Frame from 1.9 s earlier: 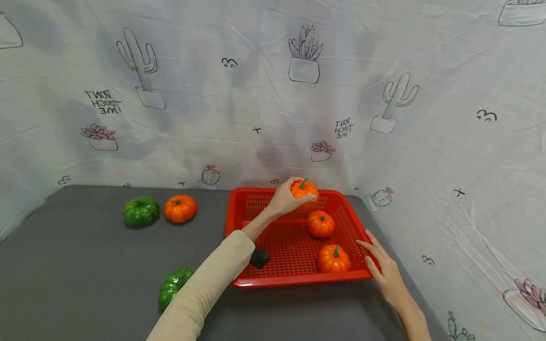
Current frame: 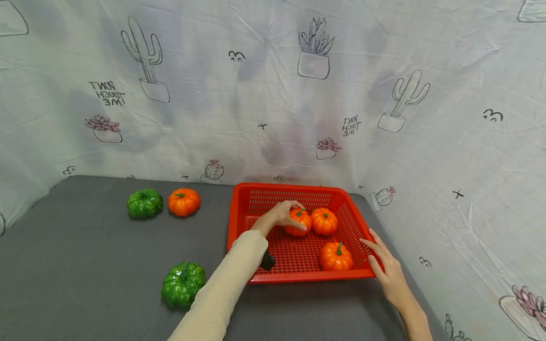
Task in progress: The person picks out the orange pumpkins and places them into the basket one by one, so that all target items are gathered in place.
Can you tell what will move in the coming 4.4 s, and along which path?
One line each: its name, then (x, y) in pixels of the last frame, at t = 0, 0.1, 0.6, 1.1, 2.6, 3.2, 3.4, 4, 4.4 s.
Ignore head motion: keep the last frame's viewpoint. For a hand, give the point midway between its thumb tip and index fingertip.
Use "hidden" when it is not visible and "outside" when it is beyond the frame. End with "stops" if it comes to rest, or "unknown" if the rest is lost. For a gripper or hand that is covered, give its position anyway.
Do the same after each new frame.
left hand: (303, 220) (303, 221) (302, 221) (301, 222) (256, 200) (195, 186) (193, 186) (193, 195) (201, 199)

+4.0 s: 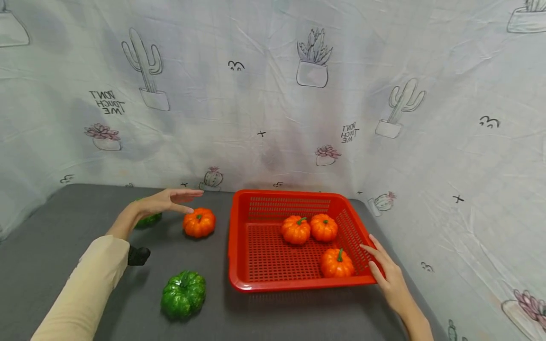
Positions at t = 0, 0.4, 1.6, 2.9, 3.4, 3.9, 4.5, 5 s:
orange pumpkin: (199, 223) (199, 223) (201, 227) (198, 220) (238, 233) (280, 254) (308, 260) (310, 266)
left hand: (193, 202) (201, 206) (205, 231) (204, 213) (245, 222) (287, 247) (315, 261) (319, 270)

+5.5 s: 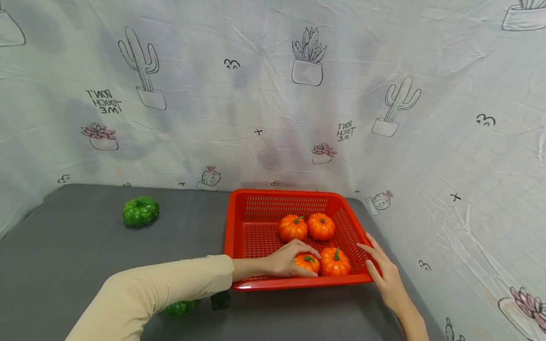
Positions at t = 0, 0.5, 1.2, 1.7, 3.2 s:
left hand: (317, 271) (312, 271) (307, 271) (302, 271) (297, 252)

